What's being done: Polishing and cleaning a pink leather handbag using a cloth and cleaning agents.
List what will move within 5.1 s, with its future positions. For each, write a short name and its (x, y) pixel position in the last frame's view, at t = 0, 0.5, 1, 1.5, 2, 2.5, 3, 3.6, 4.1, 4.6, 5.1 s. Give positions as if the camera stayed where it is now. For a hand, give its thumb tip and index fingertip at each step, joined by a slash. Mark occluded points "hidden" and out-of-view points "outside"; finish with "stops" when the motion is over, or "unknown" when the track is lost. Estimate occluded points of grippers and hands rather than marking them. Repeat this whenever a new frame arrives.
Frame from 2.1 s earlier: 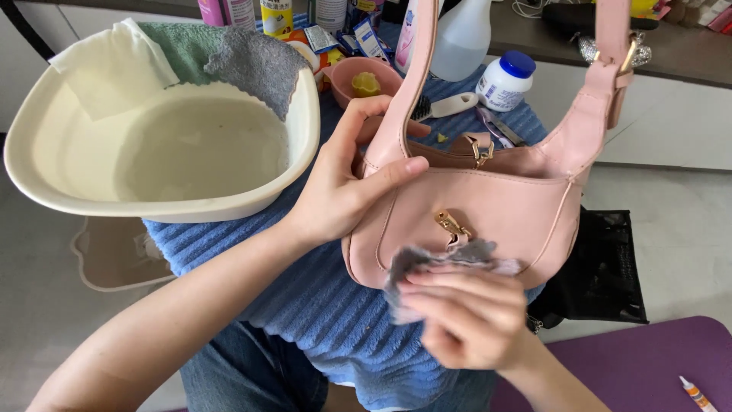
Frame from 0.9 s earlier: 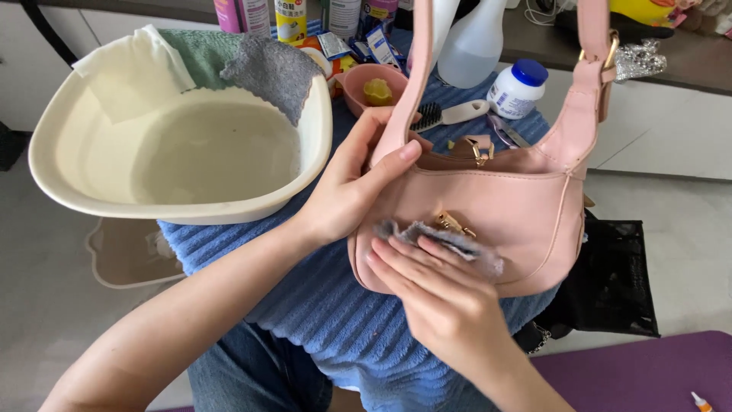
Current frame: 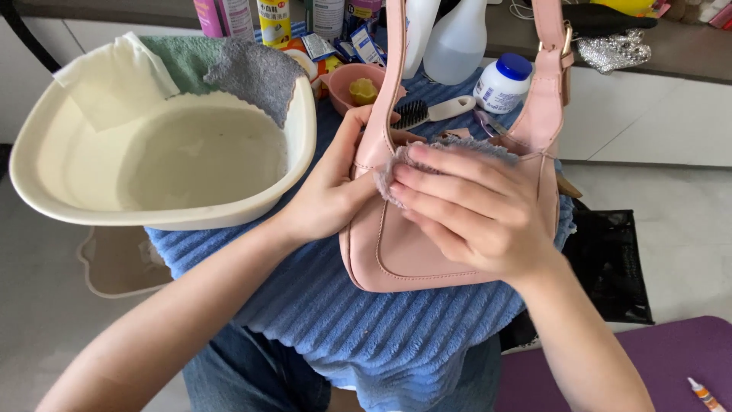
pink leather handbag: (452, 212) (451, 210) (455, 212) (448, 196) (426, 185) (424, 181) (430, 178) (434, 192) (432, 187) (426, 184) (441, 207)
pink and grey cleaning cloth: (440, 160) (505, 192) (477, 160) (465, 221) (512, 175) (414, 201) (418, 164) (509, 168) (482, 217) (502, 170) (480, 269)
left hand: (398, 171)/(397, 122) (407, 168)/(408, 123) (405, 171)/(407, 123) (398, 164)/(392, 101) (391, 156)/(380, 94) (390, 157)/(380, 99) (389, 158)/(382, 95) (397, 181)/(387, 112) (396, 173)/(382, 109) (391, 169)/(378, 110) (456, 204)/(406, 177)
right hand: (411, 205)/(397, 190) (486, 217)/(462, 213) (488, 193)/(481, 174) (447, 240)/(461, 225) (517, 182)/(515, 162) (407, 228)/(405, 237) (412, 187)/(414, 172) (516, 197)/(497, 193) (491, 240)/(469, 238) (498, 209)/(497, 170) (516, 273)/(493, 252)

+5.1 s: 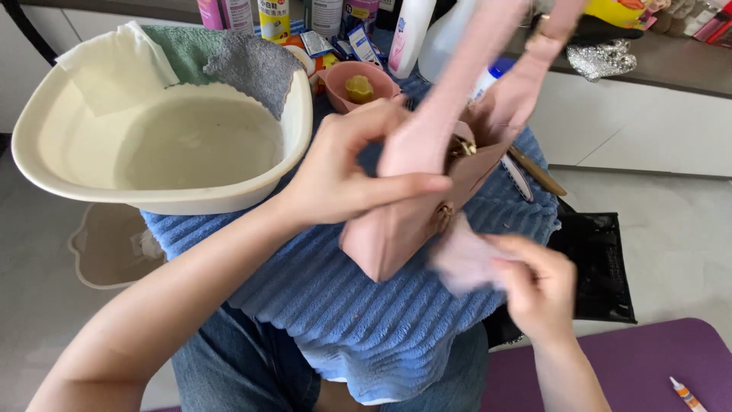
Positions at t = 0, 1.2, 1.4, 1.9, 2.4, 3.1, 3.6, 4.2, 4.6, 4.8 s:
pink leather handbag: (429, 189) (475, 233) (450, 218) (427, 213) (415, 203) (422, 204) (423, 209) (418, 204) stops
pink and grey cleaning cloth: (467, 257) hidden hidden (412, 171) (369, 301) (338, 253) (442, 144) (415, 267) (550, 220) (491, 154)
left hand: (443, 185)/(397, 160) (421, 136)/(445, 109) (416, 103)/(430, 129) (386, 93)/(362, 126) (363, 89)/(365, 111) (357, 95)/(352, 124) (358, 95)/(357, 125) (360, 101)/(347, 132) (354, 96)/(358, 122) (350, 95)/(359, 114)
right hand: (500, 261)/(480, 241) (574, 238)/(578, 160) (557, 181)/(544, 145) (436, 174)/(409, 159) (390, 309)/(357, 302) (346, 289)/(329, 261) (445, 173)/(446, 151) (427, 295)/(394, 292) (580, 214)/(585, 199) (478, 190)/(472, 168)

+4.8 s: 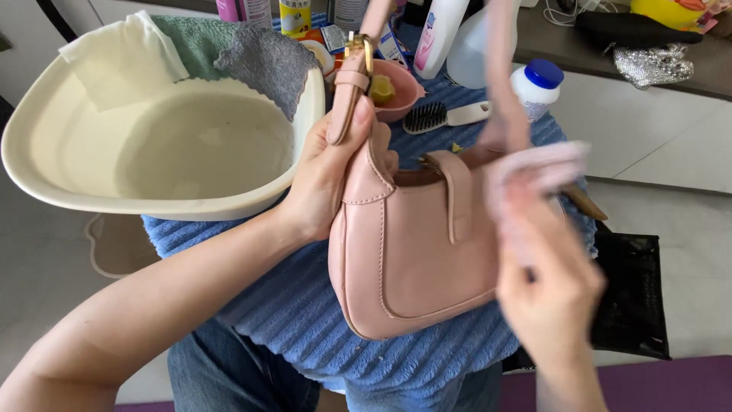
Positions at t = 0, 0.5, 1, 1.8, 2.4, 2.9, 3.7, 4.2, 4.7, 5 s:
pink leather handbag: (437, 240) (445, 243) (437, 243) (443, 238) (442, 238) (428, 235) (451, 245) (444, 239) (451, 247) (438, 240)
pink and grey cleaning cloth: (532, 183) (455, 315) (517, 203) (541, 251) (575, 257) (510, 167) (583, 147) (558, 217) (570, 133) (503, 151)
left hand: (368, 107)/(378, 129) (370, 108)/(371, 142) (378, 114)/(379, 130) (376, 108)/(361, 146) (384, 134)/(365, 148) (385, 123)/(360, 139) (399, 157)/(368, 164) (401, 158)/(363, 167) (403, 165)/(366, 173) (402, 155)/(367, 164)
right hand: (512, 223)/(507, 197) (448, 320)/(440, 326) (478, 246)/(487, 200) (519, 279)/(520, 244) (613, 271)/(628, 235) (483, 224)/(476, 171) (565, 170)/(559, 160) (535, 253)/(535, 223) (559, 195)/(549, 142) (502, 189)/(499, 138)

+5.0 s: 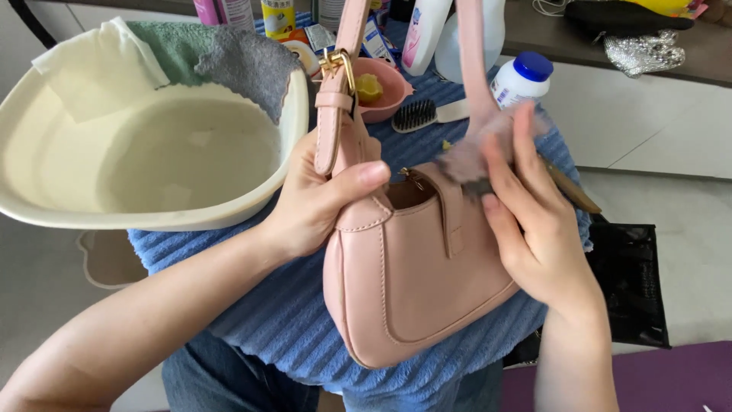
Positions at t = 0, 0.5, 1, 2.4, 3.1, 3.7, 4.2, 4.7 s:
pink leather handbag: (423, 252) (417, 254) (435, 257) (399, 255) (410, 263) (412, 269) (415, 270) (432, 230)
pink and grey cleaning cloth: (489, 154) (492, 268) (382, 232) (479, 241) (440, 250) (459, 285) (536, 266) (544, 272)
left hand: (383, 165)/(347, 174) (381, 166)/(350, 175) (378, 163)/(340, 175) (378, 185)/(339, 188) (386, 190)/(353, 189) (392, 201)/(347, 205) (383, 193)/(336, 193) (419, 213)/(376, 211)
right hand: (490, 193)/(485, 141) (466, 320)/(469, 266) (320, 332)/(298, 256) (450, 301)/(460, 239) (445, 250)/(456, 200) (457, 276)/(487, 204) (543, 246)/(578, 181) (595, 248)/(577, 167)

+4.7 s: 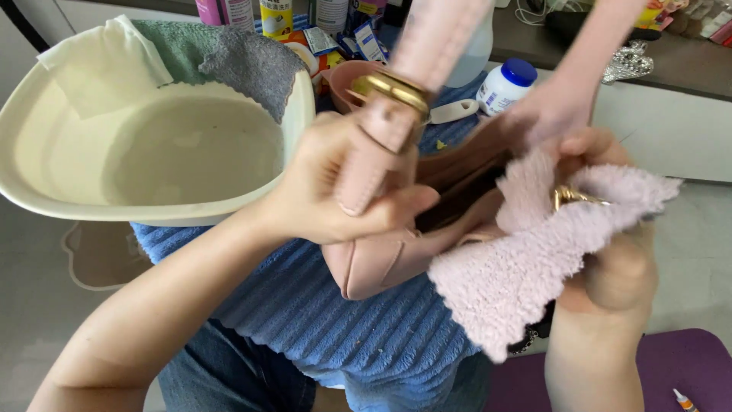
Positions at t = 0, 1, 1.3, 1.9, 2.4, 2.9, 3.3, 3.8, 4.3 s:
pink leather handbag: (440, 212) (463, 205) (448, 190) (447, 193) (462, 227) (453, 236) (456, 242) (451, 247) (455, 259)
pink and grey cleaning cloth: (538, 246) (508, 285) (471, 239) (611, 213) (539, 265) (552, 241) (551, 175) (575, 197) (579, 256)
left hand: (430, 196)/(391, 194) (436, 164)/(401, 92) (434, 166)/(377, 76) (397, 140)/(375, 82) (399, 144)/(397, 87) (405, 157)/(406, 85) (403, 165)/(406, 93) (415, 172)/(382, 86) (714, 192)/outside
right hand: (581, 222)/(564, 155) (530, 254)/(536, 249) (465, 227)/(497, 209) (714, 215)/(706, 182) (600, 201)/(546, 137) (644, 181)/(595, 94) (588, 83)/outside (587, 122)/(599, 76) (568, 196)/(582, 123)

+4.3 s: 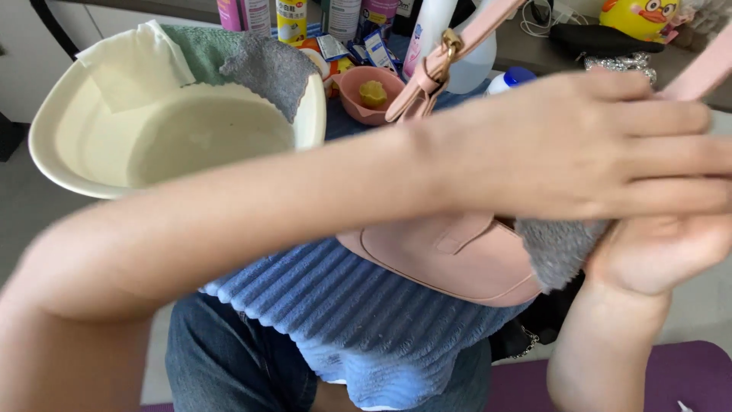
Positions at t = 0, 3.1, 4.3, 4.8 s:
pink leather handbag: (452, 246) (449, 216) (460, 226) (463, 231)
pink and grey cleaning cloth: (563, 240) hidden (520, 29) (451, 103)
right hand: (554, 187)/(569, 121) outside outside outside/(706, 107)

